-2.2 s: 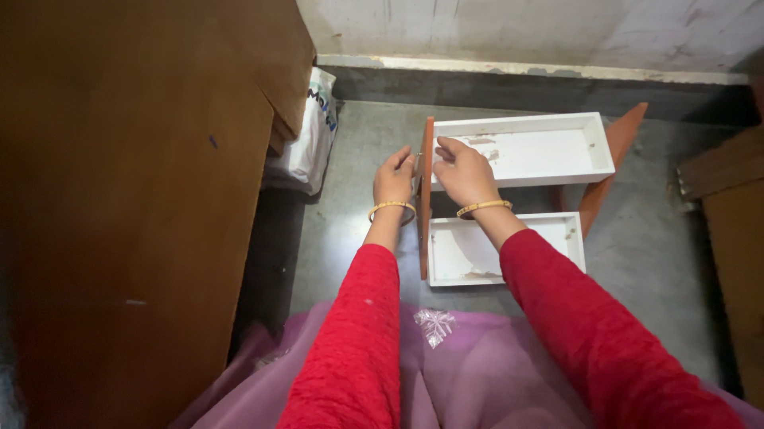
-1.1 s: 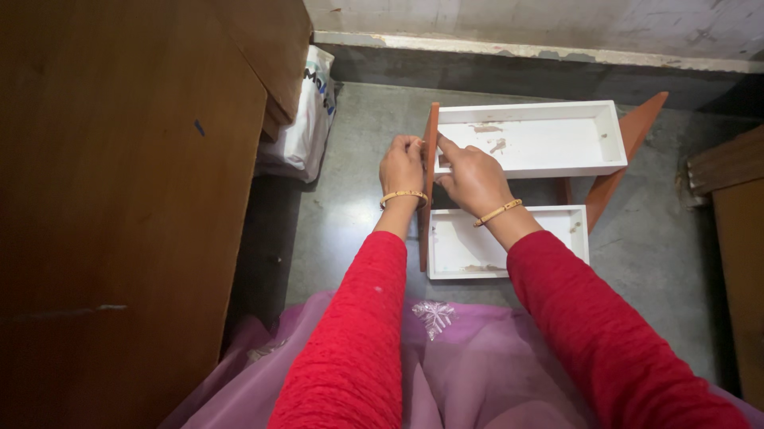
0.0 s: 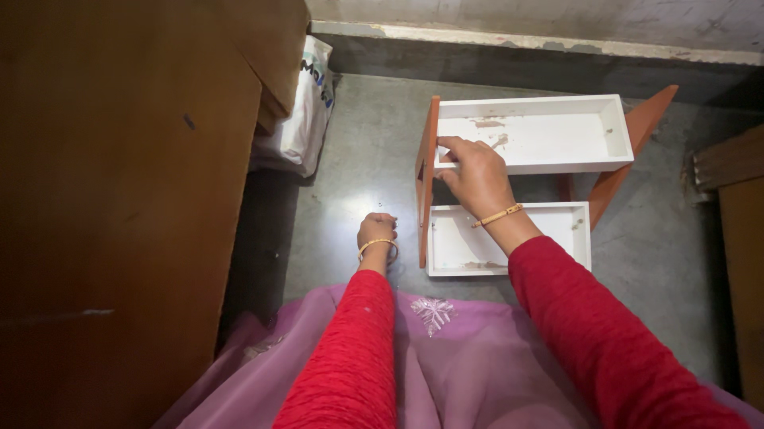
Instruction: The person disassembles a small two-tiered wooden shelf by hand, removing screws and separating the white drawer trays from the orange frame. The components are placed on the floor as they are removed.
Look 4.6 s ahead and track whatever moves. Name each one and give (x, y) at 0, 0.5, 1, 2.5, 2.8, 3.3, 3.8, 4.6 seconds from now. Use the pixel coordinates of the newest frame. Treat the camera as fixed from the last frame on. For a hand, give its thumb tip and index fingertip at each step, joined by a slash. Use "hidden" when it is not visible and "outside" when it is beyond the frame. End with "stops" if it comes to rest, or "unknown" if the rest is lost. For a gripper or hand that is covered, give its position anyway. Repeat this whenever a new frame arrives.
white wooden tray with chipped paint: (534, 133) (533, 132) (533, 132) (534, 131) (535, 131) (537, 129) (521, 127) (521, 125)
small metal screw: hidden hidden (421, 161) (386, 221) (388, 220) stops
left hand: (389, 219)/(392, 220) (407, 181)/(407, 177) (421, 165)/(419, 156) (380, 223)/(382, 222) (392, 182)/(386, 185) (439, 166)/(467, 158) (492, 150)/(483, 156) (556, 159)/(542, 157)
right hand: (442, 174)/(440, 141) (439, 170)/(443, 150) (440, 168)/(446, 159) (441, 168)/(448, 160) (441, 170)/(448, 161) (447, 164)/(450, 155) (656, 133)/(658, 123) (615, 141)/(619, 133)

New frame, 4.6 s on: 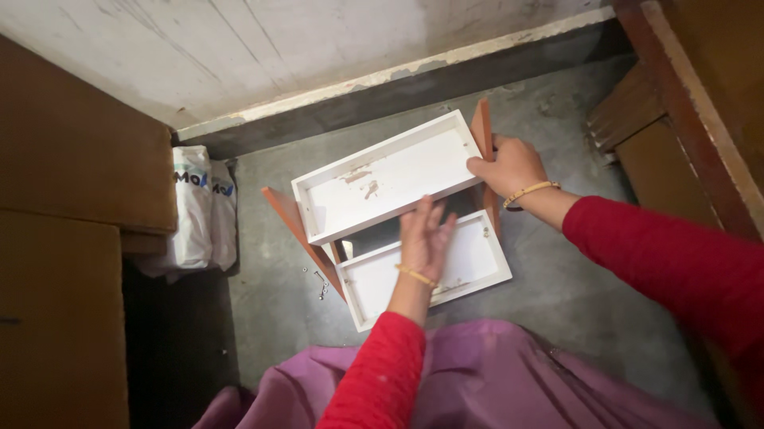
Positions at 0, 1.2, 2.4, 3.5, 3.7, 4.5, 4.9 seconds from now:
small metal screw: hidden hidden (479, 137) (487, 168) (489, 171) hidden hidden
left hand: (424, 201)/(421, 195) (465, 190)/(459, 146) (457, 179)/(463, 144) (462, 183)/(469, 179) (463, 183)/(472, 176) (466, 183)/(471, 175) (461, 179)/(462, 172)
right hand: (473, 162)/(480, 146) (471, 163)/(481, 142) (489, 143)/(480, 137) (498, 163)/(492, 167) (500, 166)/(494, 169) (509, 232)/(493, 238) (416, 309)/(401, 316)

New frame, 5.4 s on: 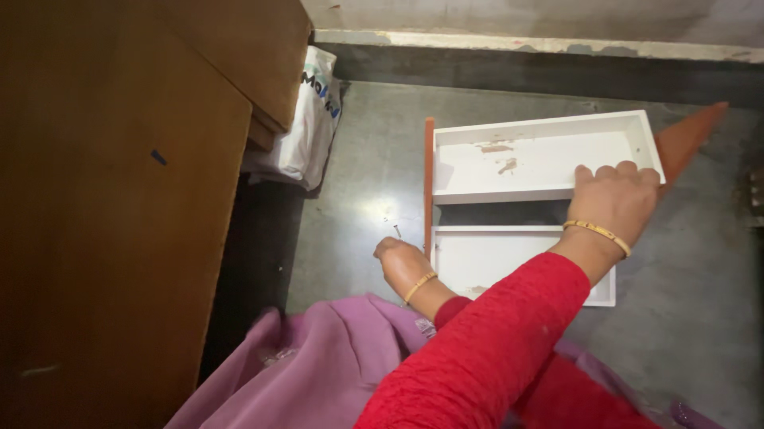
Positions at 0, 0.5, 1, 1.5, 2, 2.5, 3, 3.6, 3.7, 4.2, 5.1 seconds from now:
white wooden tray with chipped paint: (544, 156) (543, 157) (564, 160) (566, 163) (572, 164) (571, 166) (568, 168) (579, 153) (591, 147) (626, 72) (531, 34)
small metal screw: hidden hidden hidden hidden (763, 193) outside outside outside stops
left hand: (636, 194)/(638, 186) (632, 198)/(645, 169) (626, 202)/(654, 174) (662, 204)/(660, 184) (652, 195)/(664, 188) (653, 198)/(666, 185) (652, 189)/(665, 173) (667, 206)/(674, 201) (681, 201)/(693, 195) (640, 75)/(631, 58) (597, 27)/(582, 20)
right hand: (390, 260)/(378, 258) (396, 265)/(394, 260) (571, 288)/(561, 275) (698, 199)/(688, 187) (691, 192)/(678, 186) (722, 186)/(703, 187) (694, 201)/(684, 201) (669, 221)/(664, 212) (665, 222)/(660, 213) (681, 215)/(678, 209) (648, 221)/(652, 215)

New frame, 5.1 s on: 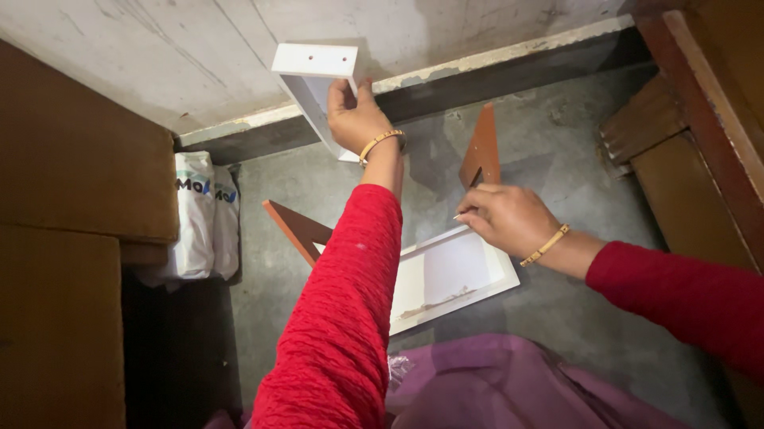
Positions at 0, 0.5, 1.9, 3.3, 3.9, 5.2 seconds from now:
white wooden tray with chipped paint: (320, 101) (331, 90) (202, 283) stops
small metal screw: (457, 217) (455, 220) (260, 386) (244, 397) (244, 397) hidden
left hand: (365, 81)/(352, 79) (389, 65)/(351, 42) (303, 346)/(306, 345) (348, 318)/(326, 306) (350, 327)/(326, 306) (356, 330)/(322, 302)
right hand: (462, 219)/(466, 212) (459, 221)/(463, 216) (341, 309)/(341, 307) (355, 299)/(352, 299) (352, 294)/(352, 297) (348, 305)/(347, 297)

